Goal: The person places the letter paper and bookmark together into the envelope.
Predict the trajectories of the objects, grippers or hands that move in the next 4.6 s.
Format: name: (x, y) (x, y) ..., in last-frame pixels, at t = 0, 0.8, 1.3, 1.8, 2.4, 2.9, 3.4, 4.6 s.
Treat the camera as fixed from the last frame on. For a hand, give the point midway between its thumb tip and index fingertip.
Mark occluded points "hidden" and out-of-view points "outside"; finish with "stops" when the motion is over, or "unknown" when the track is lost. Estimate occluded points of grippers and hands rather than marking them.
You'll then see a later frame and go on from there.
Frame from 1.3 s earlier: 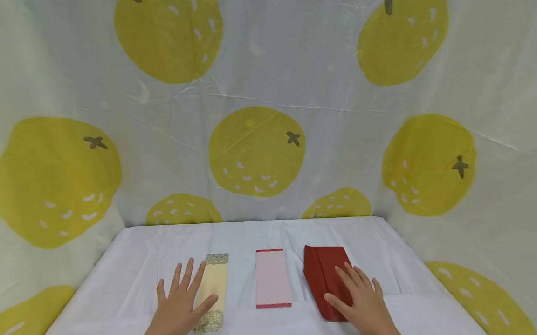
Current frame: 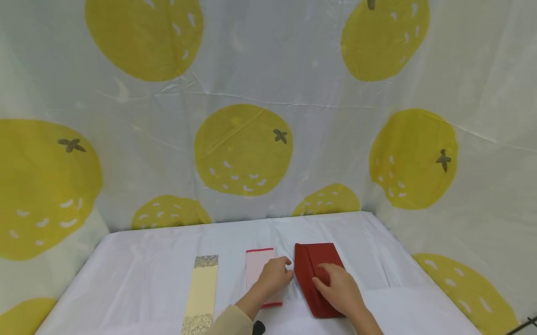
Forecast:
left hand: (298, 270) (304, 273) (304, 273) (301, 276) (301, 276) (303, 272) (259, 270) (252, 275)

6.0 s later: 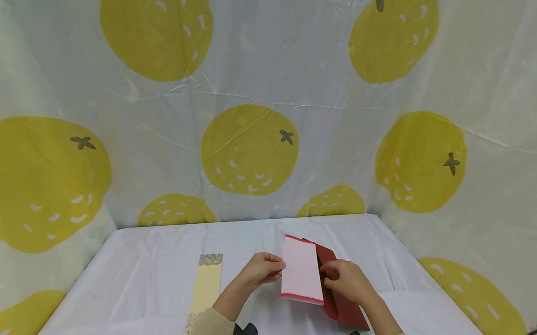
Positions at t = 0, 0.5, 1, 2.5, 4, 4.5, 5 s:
red envelope: (333, 284) (334, 284) (335, 285) (330, 285) (325, 287) stops
pink letter paper with red edges: (301, 270) (306, 272) (314, 275) (319, 277) (318, 278) hidden hidden
left hand: (290, 265) (296, 268) (306, 268) (321, 277) (323, 285) (306, 277) (270, 280)

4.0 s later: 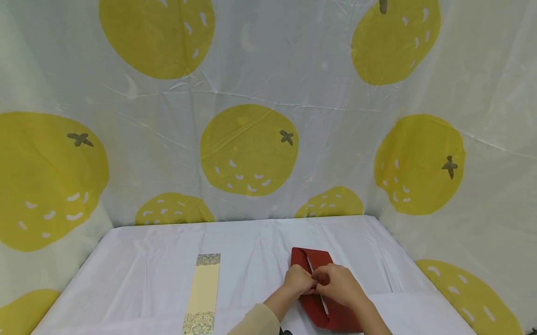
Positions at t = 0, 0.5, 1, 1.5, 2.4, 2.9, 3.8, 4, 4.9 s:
cream bookmark with patterned ends: (204, 291) (204, 291) (204, 291) (204, 291) (204, 291) (203, 291) (203, 292) (201, 293) (233, 290)
left hand: (322, 286) (305, 279) (269, 281) (227, 286) (195, 288) (200, 289) (199, 290) (198, 290) (228, 286)

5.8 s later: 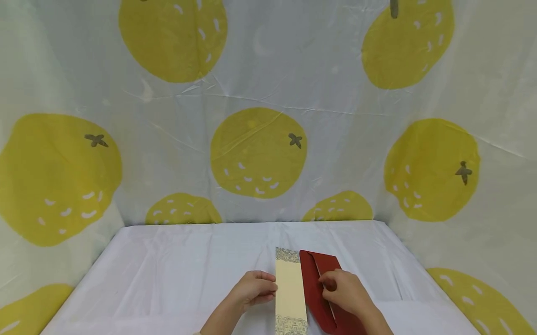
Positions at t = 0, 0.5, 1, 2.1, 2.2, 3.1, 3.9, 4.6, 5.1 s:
cream bookmark with patterned ends: (290, 291) (300, 293) (305, 294) (315, 292) (315, 292) (313, 291) (320, 293) (322, 294) hidden
left hand: (283, 287) (294, 287) (299, 286) (309, 286) (308, 285) (306, 282) (319, 290) (324, 286) unknown

